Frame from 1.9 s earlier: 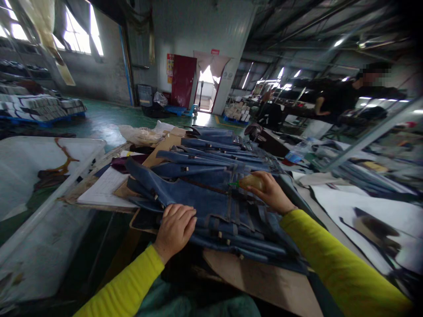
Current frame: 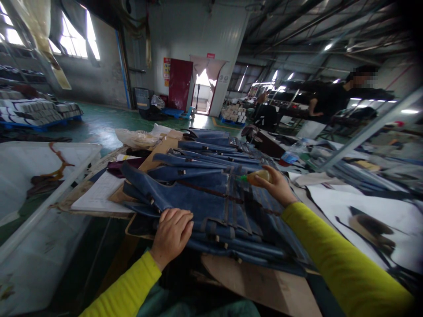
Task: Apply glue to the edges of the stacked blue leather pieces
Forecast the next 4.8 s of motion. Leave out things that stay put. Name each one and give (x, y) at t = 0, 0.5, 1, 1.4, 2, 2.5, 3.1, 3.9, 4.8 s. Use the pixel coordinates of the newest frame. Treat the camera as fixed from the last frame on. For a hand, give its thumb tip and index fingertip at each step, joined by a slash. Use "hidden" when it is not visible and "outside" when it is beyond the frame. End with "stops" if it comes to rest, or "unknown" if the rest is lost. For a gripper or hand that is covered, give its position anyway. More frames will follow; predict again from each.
yellowish glue squeeze bottle with green nozzle: (257, 177) (257, 185) (259, 190) (260, 193) (264, 207) (265, 208) (262, 205) (259, 198) (255, 184)
right hand: (256, 177)/(261, 166) (257, 180)/(259, 169) (260, 183)/(259, 173) (261, 187)/(259, 175) (267, 200)/(259, 186) (270, 204)/(263, 189) (266, 204)/(262, 188) (261, 199)/(260, 184) (255, 187)/(257, 176)

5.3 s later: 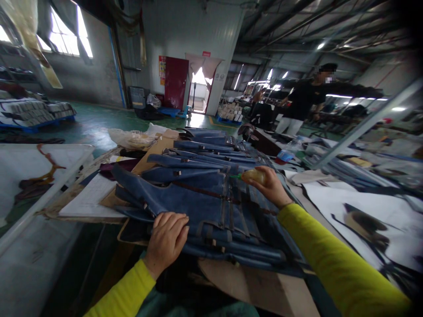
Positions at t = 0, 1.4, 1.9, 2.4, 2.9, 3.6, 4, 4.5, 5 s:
yellowish glue squeeze bottle with green nozzle: (252, 177) (263, 175) (264, 186) (263, 187) (266, 195) (272, 208) (277, 215) (280, 220) (274, 216)
right hand: (250, 180)/(255, 168) (262, 177)/(267, 165) (265, 183)/(265, 172) (264, 184)/(266, 173) (269, 191)/(267, 179) (274, 203)/(268, 189) (281, 210)/(272, 195) (284, 216)/(276, 200) (280, 215)/(274, 199)

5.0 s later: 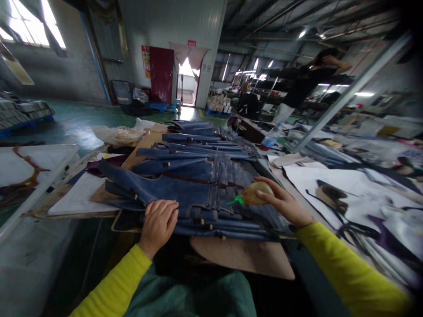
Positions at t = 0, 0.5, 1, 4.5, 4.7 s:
yellowish glue squeeze bottle with green nozzle: (254, 194) (251, 188) (251, 184) hidden (258, 176)

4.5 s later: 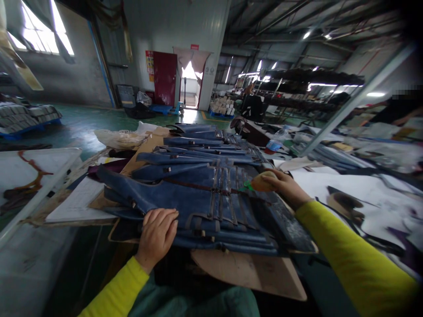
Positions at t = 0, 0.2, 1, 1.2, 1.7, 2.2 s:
yellowish glue squeeze bottle with green nozzle: hidden (264, 183) (271, 201) (273, 205) (276, 210) (268, 199)

